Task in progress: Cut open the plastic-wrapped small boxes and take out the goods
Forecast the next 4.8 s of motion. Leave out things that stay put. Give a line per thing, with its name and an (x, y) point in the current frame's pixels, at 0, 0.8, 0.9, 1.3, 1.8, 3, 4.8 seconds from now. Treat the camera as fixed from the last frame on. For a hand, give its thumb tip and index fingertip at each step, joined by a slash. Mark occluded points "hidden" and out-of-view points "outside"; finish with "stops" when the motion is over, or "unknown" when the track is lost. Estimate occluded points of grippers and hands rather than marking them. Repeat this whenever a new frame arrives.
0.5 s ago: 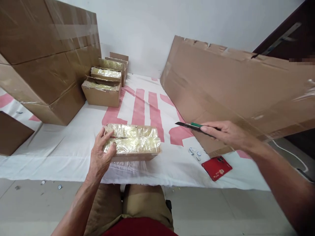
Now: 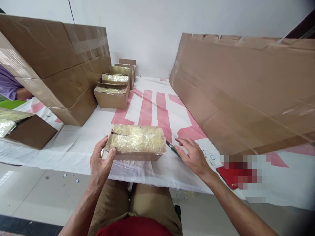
green utility knife: (174, 149) hidden hidden hidden hidden (186, 155) (186, 155)
small taped cardboard box: (137, 142) (138, 144) (139, 142) (142, 142) (138, 150) (150, 132) (150, 132)
red and white snack bag: hidden (127, 138) (127, 138) (134, 137) (140, 135) (108, 124) (109, 104)
left hand: (115, 145)/(110, 137) (114, 153)/(111, 155) (114, 152)/(112, 154) (115, 151)/(111, 152) (110, 151)/(107, 150) (105, 147)/(105, 128) unknown
right hand: (173, 146)/(172, 140) (142, 143)/(140, 142) (143, 143)/(144, 142) (151, 141)/(152, 138) (159, 126)/(160, 131) (149, 153)/(152, 124) (120, 104)/(120, 102)

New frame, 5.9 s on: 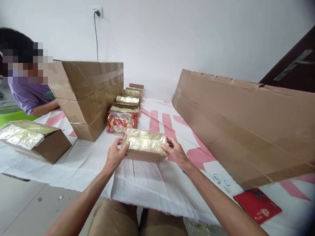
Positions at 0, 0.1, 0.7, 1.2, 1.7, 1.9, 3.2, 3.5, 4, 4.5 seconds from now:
small taped cardboard box: (145, 145) (132, 140) (117, 132) (118, 127) stops
small taped cardboard box: (47, 143) (47, 143) (47, 143) (47, 143) (47, 143) (47, 143) (98, 162) (153, 171) (159, 171) (148, 171)
left hand: (128, 142)/(124, 140) (116, 138)/(112, 137) (113, 141)/(103, 136) (117, 134)/(105, 129) (86, 154)/(84, 143) (34, 144)/(9, 143) unknown
right hand: (160, 144)/(161, 137) (148, 139)/(149, 133) (128, 145)/(133, 133) (128, 138)/(134, 128) (129, 147)/(129, 143) (84, 151)/(91, 137) (131, 154)/(124, 149) (177, 164)/(164, 161) (188, 172)/(182, 167) (179, 182)/(170, 176)

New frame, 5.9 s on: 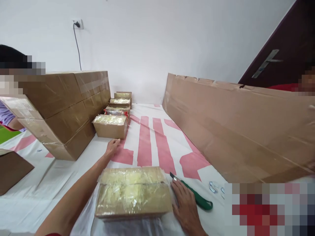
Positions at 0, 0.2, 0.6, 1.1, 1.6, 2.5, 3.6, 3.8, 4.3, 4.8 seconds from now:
green utility knife: (196, 195) (196, 195) (180, 186) (149, 188) (119, 186) (181, 188) (191, 197) stops
small taped cardboard box: (134, 193) (134, 193) (133, 192) (135, 189) (134, 192) hidden (132, 204) (134, 197) (133, 193) (132, 192)
green and white carton: hidden hidden hidden hidden hidden hidden hidden hidden (127, 205) (120, 196)
left hand: (120, 138)/(118, 138) (117, 152)/(115, 155) (104, 191)/(105, 177) (107, 197)/(113, 174) (106, 198)/(112, 173) unknown
right hand: (174, 193)/(169, 182) (175, 193)/(172, 183) (188, 193)/(184, 186) (157, 186)/(151, 182) (126, 182)/(132, 184) (184, 191)/(181, 185) (144, 221)/(144, 213) (139, 200)/(135, 181) (146, 184)/(141, 172) (133, 199)/(131, 196)

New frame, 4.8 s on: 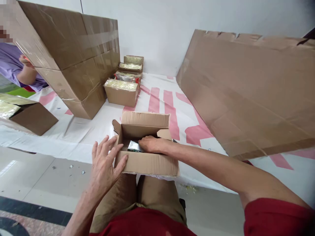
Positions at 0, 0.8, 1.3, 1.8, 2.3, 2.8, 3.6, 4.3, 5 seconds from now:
small taped cardboard box: (145, 145) (147, 142) (147, 142) (147, 142) (147, 142) (147, 142) (146, 142) (113, 107) (113, 106)
green and white carton: (134, 146) (161, 165) hidden hidden (117, 97) (118, 102) (117, 102) hidden hidden
left hand: (122, 154)/(121, 146) (134, 161)/(129, 129) (125, 130)/(102, 80) unknown
right hand: (144, 151)/(142, 149) (163, 144)/(162, 151) unknown

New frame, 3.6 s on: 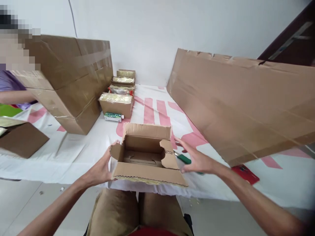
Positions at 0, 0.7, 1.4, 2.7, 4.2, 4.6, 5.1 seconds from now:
small taped cardboard box: (145, 156) (108, 121) (109, 120) (111, 118) (111, 115) stops
small taped cardboard box: (22, 138) (22, 138) (22, 138) (22, 138) (44, 148) (108, 150) (149, 153)
left hand: (124, 175)/(123, 144) (89, 118)/(91, 119) (110, 138)/(108, 133) (117, 130)/(112, 137) outside (72, 156)/(75, 154) (123, 154)/(116, 145)
right hand: (178, 169)/(172, 137) (120, 130)/(124, 111) (122, 129)/(127, 111) (122, 123)/(121, 108) (55, 158)/(65, 134) (130, 141)/(125, 135) (181, 154)/(178, 151)

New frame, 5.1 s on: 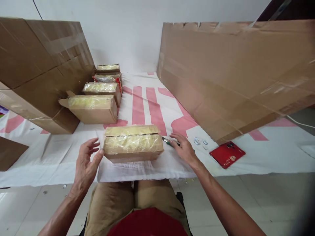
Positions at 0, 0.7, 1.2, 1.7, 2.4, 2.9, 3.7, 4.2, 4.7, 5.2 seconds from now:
green utility knife: (172, 142) (148, 134) (129, 136) (152, 136) (175, 147) hidden hidden hidden hidden (192, 176)
small taped cardboard box: (133, 143) (135, 143) (131, 144) (134, 143) (134, 145) (135, 149) (134, 145) (133, 143) (133, 142) (144, 138)
red snack pouch: hidden hidden hidden hidden hidden (135, 148) (135, 148) (133, 146) (134, 145) (145, 131)
left hand: (103, 148)/(98, 139) (113, 145)/(113, 131) (112, 146)/(113, 130) (112, 146)/(113, 131) (113, 146)/(103, 131) (112, 159)/(107, 159) (114, 160)/(110, 162) (118, 158)/(114, 156) (117, 157)/(115, 155) (124, 155)/(120, 155)
right hand: (169, 140)/(166, 137) (151, 135)/(148, 135) (135, 137)/(139, 141) (157, 137)/(163, 142) (176, 148)/(174, 143) (172, 148)/(162, 151) (145, 137)/(141, 131) (144, 140)/(145, 145) (146, 142)/(147, 147) (164, 115)/(164, 121)

